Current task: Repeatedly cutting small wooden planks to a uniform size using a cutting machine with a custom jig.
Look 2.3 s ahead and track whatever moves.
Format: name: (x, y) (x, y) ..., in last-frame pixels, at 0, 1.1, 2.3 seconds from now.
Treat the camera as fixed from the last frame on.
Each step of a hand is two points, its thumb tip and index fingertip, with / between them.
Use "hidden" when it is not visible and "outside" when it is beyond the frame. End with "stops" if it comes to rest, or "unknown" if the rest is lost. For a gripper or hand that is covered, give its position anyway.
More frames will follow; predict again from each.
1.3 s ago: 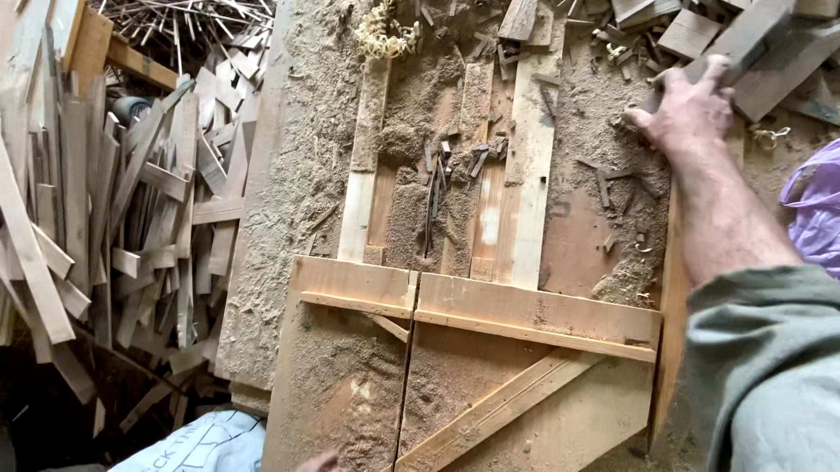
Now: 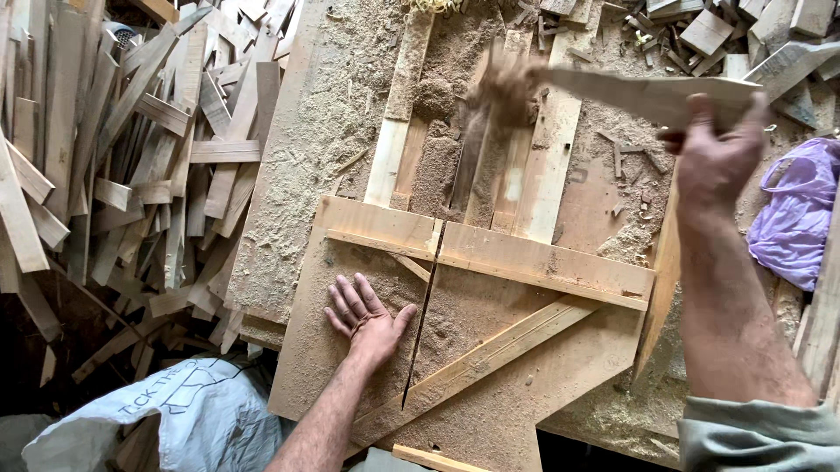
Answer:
tapered wooden plank: (652, 96) (563, 216) (595, 88)
right hand: (694, 98)/(715, 96) (632, 217)/(634, 215) (648, 92)/(660, 90)

